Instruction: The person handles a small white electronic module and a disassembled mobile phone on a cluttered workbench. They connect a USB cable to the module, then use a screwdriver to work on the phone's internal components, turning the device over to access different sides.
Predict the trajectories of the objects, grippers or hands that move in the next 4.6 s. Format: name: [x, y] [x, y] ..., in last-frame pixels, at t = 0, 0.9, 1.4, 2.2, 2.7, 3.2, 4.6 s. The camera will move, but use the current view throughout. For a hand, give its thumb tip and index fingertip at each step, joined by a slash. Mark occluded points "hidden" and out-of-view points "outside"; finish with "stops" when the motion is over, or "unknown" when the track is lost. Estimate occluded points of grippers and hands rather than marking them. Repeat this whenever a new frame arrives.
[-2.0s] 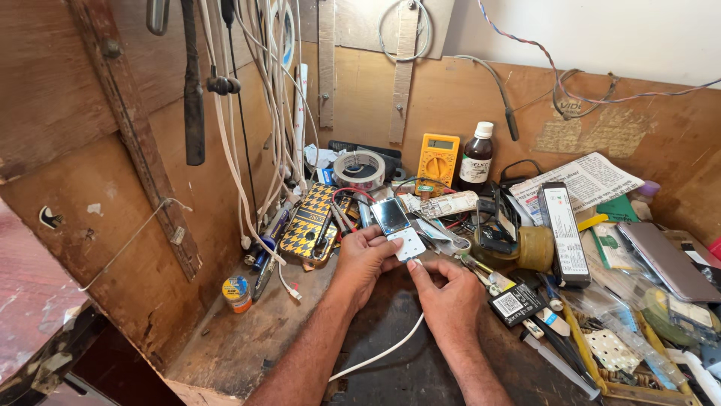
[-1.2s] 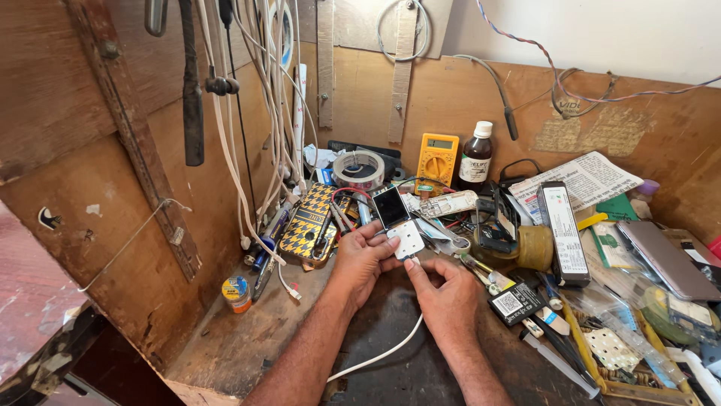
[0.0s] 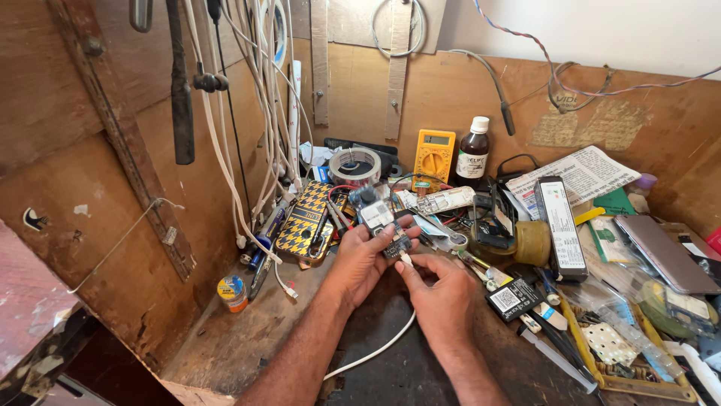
phone circuit board with screen and white keypad: [381, 222] [384, 220] [402, 209] [411, 207] [391, 172] [301, 222] [375, 220]
white USB cable: [384, 345] [388, 339] [383, 333] [387, 325] [373, 333] [337, 311] [343, 339]
left hand: [392, 226]/[405, 217] [404, 240]/[395, 222] [417, 232]/[410, 208] [424, 231]/[423, 206] [408, 198]/[403, 180] [334, 246]/[319, 218] [391, 242]/[380, 216]
right hand: [401, 265]/[412, 260] [409, 257]/[409, 263] [420, 253]/[416, 256] [426, 251]/[422, 255] [424, 251]/[424, 252] [383, 207]/[382, 214] [412, 249]/[405, 247]

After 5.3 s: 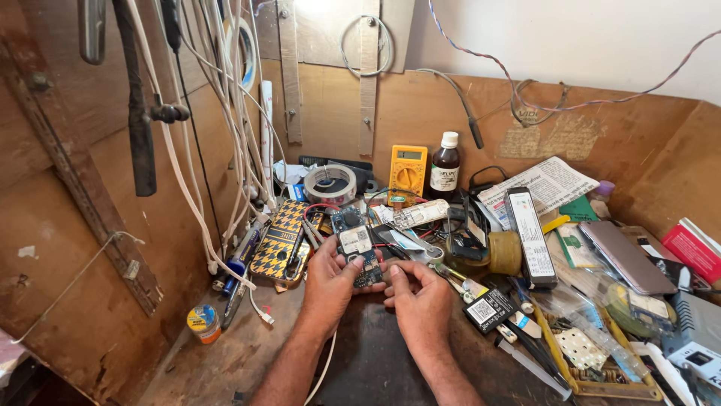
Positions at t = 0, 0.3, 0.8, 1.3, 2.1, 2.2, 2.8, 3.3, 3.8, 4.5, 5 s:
phone circuit board with screen and white keypad: [356, 245] [359, 245] [361, 249] [360, 250] [334, 246] [337, 246] [372, 245] [420, 246] [411, 257] [411, 257] [406, 260]
black phone front housing with keypad: [470, 226] [470, 226] [470, 226] [456, 226] [388, 272] [388, 274] stops
left hand: [362, 258]/[362, 238] [363, 259]/[364, 237] [363, 255]/[362, 234] [361, 258]/[362, 236] [340, 247]/[336, 229] [340, 246]/[337, 230] [336, 232]/[373, 225] [368, 248]/[376, 240] [383, 244]/[388, 243] [406, 247]/[406, 246] [302, 207]/[337, 222]
right hand: [393, 268]/[386, 267] [396, 267]/[392, 267] [457, 245]/[467, 234] [465, 236]/[471, 228] [410, 310]/[397, 294] [404, 311]/[399, 297] [365, 275]/[389, 243] [407, 263]/[429, 247] [402, 276]/[423, 252] [401, 279]/[423, 256] [397, 278]/[419, 258]

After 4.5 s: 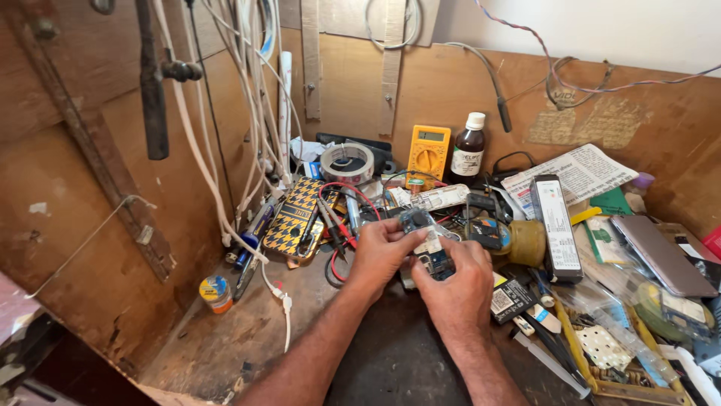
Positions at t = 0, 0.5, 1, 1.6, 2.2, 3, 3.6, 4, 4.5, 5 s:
phone circuit board with screen and white keypad: [427, 241] [422, 245] [422, 260] [422, 260] [422, 260] [422, 260] [422, 260] [422, 260] [422, 260] [421, 252]
white USB cable: [287, 329] [287, 329] [287, 329] outside outside [251, 400] [262, 388] [262, 392] stops
left hand: [423, 231]/[423, 230] [318, 183]/[353, 200] [323, 180]/[348, 222] [293, 154]/[325, 198] [278, 326]/[274, 302] outside/[245, 395] [255, 405]/[252, 358] outside/[235, 339] [261, 397]/[251, 342] [381, 259]/[383, 244]
right hand: [416, 263]/[440, 242] [412, 262]/[436, 243] [348, 307]/[346, 299] [322, 331]/[314, 324] [318, 327]/[280, 311] [311, 313]/[314, 285] [310, 315]/[314, 290] [313, 315]/[317, 291] [329, 297]/[335, 274] [411, 258]/[437, 240]

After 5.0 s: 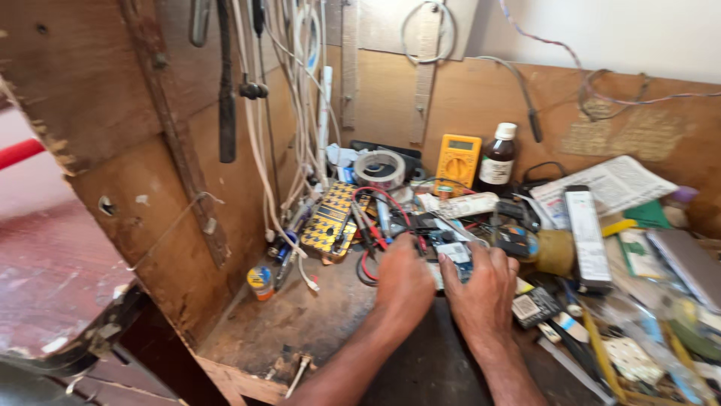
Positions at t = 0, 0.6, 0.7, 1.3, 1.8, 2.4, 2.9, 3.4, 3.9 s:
phone circuit board with screen and white keypad: [454, 255] [462, 260] [467, 257] [475, 247] [459, 252] [452, 251] [452, 250] [450, 248] [442, 248]
black phone front housing with keypad: [433, 262] [438, 259] [439, 259] [445, 256] [437, 252] [431, 246] [434, 244] [439, 244] [440, 248]
left hand: [417, 259]/[418, 246] [436, 254]/[426, 247] [433, 250]/[421, 243] [438, 236]/[425, 226] [424, 240]/[424, 218] [425, 233]/[430, 218] [430, 236]/[431, 220] [429, 234]/[429, 220] [429, 234]/[420, 217]
right hand: [445, 260]/[470, 244] [452, 267]/[476, 252] [456, 263]/[481, 251] [463, 255]/[489, 248] [446, 260]/[470, 240] [442, 261]/[465, 244] [443, 260]/[463, 244] [440, 258]/[459, 241] [467, 250]/[478, 235]

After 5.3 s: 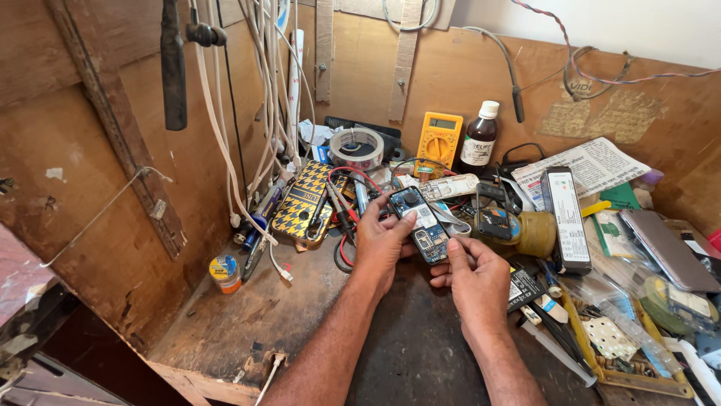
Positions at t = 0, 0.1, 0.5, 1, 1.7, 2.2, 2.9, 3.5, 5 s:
left hand: [413, 214]/[395, 192] [411, 214]/[395, 193] [413, 217]/[400, 195] [425, 223]/[407, 190] [422, 226]/[407, 190] [420, 222]/[406, 192] [410, 214]/[397, 194] [411, 214]/[400, 191] [381, 203]/[402, 196]

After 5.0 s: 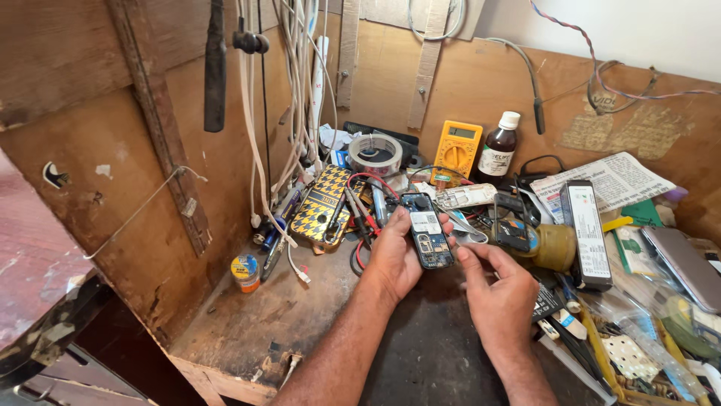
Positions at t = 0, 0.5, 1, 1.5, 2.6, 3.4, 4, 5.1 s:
phone circuit board with screen and white keypad: [426, 230] [427, 229] [430, 230] [432, 229] [428, 226] [408, 221] stops
black phone front housing with keypad: [426, 231] [425, 231] [428, 232] [429, 232] [426, 228] [408, 223] stops
thin metal screwdriver: hidden hidden hidden hidden hidden [447, 209] [472, 192] [449, 242]
left hand: [400, 210]/[421, 203] [410, 207]/[426, 201] [415, 208]/[431, 204] [419, 207]/[430, 199] [426, 210]/[423, 193] [386, 199]/[408, 194] [386, 199]/[414, 196] [388, 201]/[415, 196]
right hand: [461, 251]/[464, 246] [432, 268]/[438, 261] [434, 269]/[443, 265] [439, 272]/[446, 268] [442, 266]/[450, 263] [464, 218]/[461, 212] [462, 188]/[465, 185] [456, 253]/[457, 244]

